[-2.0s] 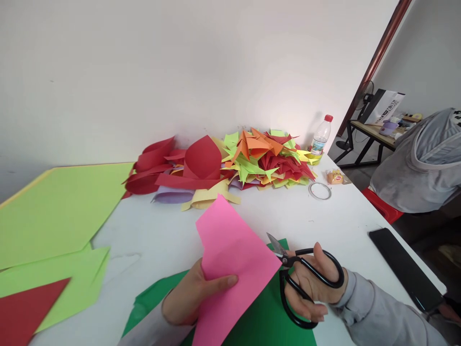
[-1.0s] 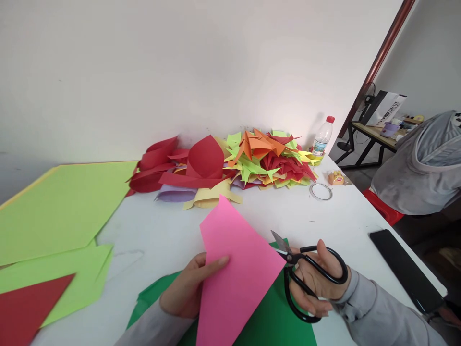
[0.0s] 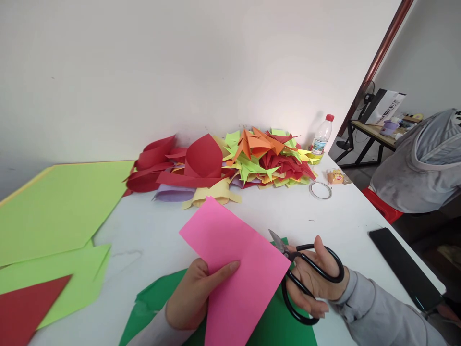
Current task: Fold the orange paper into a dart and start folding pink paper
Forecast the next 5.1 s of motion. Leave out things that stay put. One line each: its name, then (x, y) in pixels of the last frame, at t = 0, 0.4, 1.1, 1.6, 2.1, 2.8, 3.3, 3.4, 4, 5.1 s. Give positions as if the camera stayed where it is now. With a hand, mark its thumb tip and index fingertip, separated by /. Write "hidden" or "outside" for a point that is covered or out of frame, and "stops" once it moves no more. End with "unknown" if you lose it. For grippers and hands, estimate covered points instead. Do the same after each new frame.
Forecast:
pink paper sheet with diagonal crease: (238, 263) (236, 262) (240, 266) (239, 266) (242, 270) (247, 277) (246, 281) (247, 281) (246, 280) (249, 284)
right hand: (315, 229)/(289, 294) (310, 231)/(268, 269) (311, 231)/(274, 296) unknown

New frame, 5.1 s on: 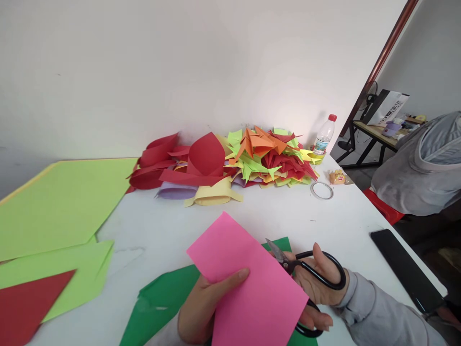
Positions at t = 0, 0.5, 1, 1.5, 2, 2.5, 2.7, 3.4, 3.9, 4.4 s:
pink paper sheet with diagonal crease: (251, 283) (251, 283) (252, 284) (257, 285) (257, 289) (257, 289) (255, 289) (257, 290) (255, 290) (260, 293)
left hand: (252, 268)/(250, 264) (251, 268)/(250, 264) (254, 270)/(250, 267) (245, 268)/(247, 264) (249, 270)/(250, 264) (253, 265)/(249, 261) (252, 266)/(248, 261) (256, 270)/(250, 267) (255, 268)/(249, 264) (260, 274)/(255, 273)
right hand: (312, 234)/(263, 265) (313, 231)/(263, 258) (314, 235)/(264, 265) (306, 235)/(269, 270) (304, 238)/(268, 272) (307, 233)/(264, 266) (309, 233)/(264, 262) (298, 241)/(264, 271) (305, 235)/(263, 261) unknown

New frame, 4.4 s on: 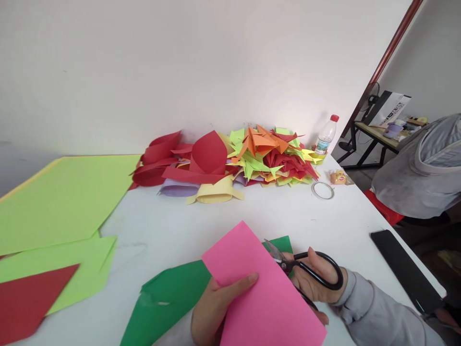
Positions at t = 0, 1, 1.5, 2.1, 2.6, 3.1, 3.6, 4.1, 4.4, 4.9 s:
black-handled scissors: (297, 267) (296, 269) (297, 269) (295, 269) (296, 269) (309, 252) (319, 223) (319, 208) stops
pink paper sheet with diagonal crease: (261, 290) (261, 292) (259, 292) (262, 293) (260, 293) (259, 292) (250, 282) (219, 248) (223, 234) (232, 229)
pink rectangular paper offcut: hidden hidden hidden hidden hidden hidden hidden (255, 310) (256, 319) (255, 320)
left hand: (261, 272)/(256, 271) (254, 264)/(252, 270) (252, 263)/(250, 260) (258, 267)/(256, 263) (257, 267)/(256, 266) (256, 267)/(252, 265) (250, 254)/(245, 249) (249, 261)/(246, 250) (244, 260)/(241, 247) (239, 257)/(239, 242)

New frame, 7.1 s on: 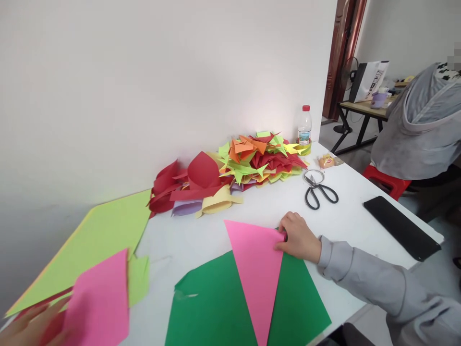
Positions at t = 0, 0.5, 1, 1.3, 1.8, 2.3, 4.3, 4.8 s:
pink paper sheet with diagonal crease: (257, 268) (272, 211) (275, 244) (262, 268) (255, 250) (250, 239) (259, 229) (251, 234)
right hand: (275, 245)/(280, 233) (281, 235)/(275, 241) (274, 297)/(276, 291) (282, 263)/(271, 257) (286, 259)/(271, 249) (286, 253)/(275, 250) outside (275, 233)/(271, 219)

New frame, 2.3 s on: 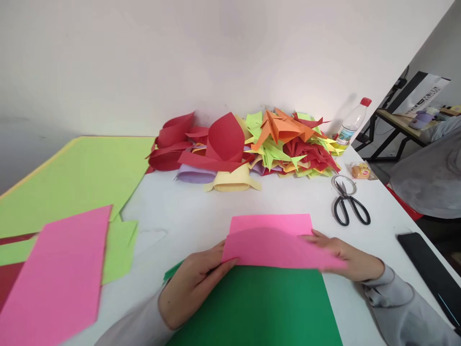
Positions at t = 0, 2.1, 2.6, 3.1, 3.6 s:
pink paper sheet with diagonal crease: (272, 244) (277, 230) (268, 233) (275, 236) (278, 236)
left hand: (237, 260)/(251, 253) (287, 250)/(281, 245) (268, 263)/(277, 246) (268, 264)/(280, 240) (263, 258)/(279, 240)
right hand: (320, 281)/(300, 267) outside (296, 241)/(294, 223) (302, 244)/(300, 217) (307, 244)/(305, 221)

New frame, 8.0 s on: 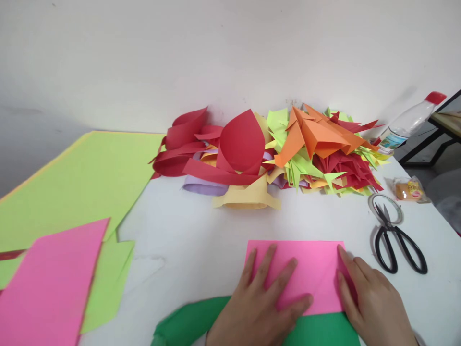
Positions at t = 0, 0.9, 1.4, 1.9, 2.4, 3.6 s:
left hand: (287, 311)/(312, 298) (290, 345)/(314, 300) outside/(319, 302) (297, 318)/(314, 297) (289, 303)/(301, 286) outside/(320, 306)
right hand: (341, 276)/(338, 249) (340, 271)/(336, 247) (329, 283)/(339, 248) (325, 295)/(332, 251) (332, 301)/(334, 254) (315, 293)/(334, 247)

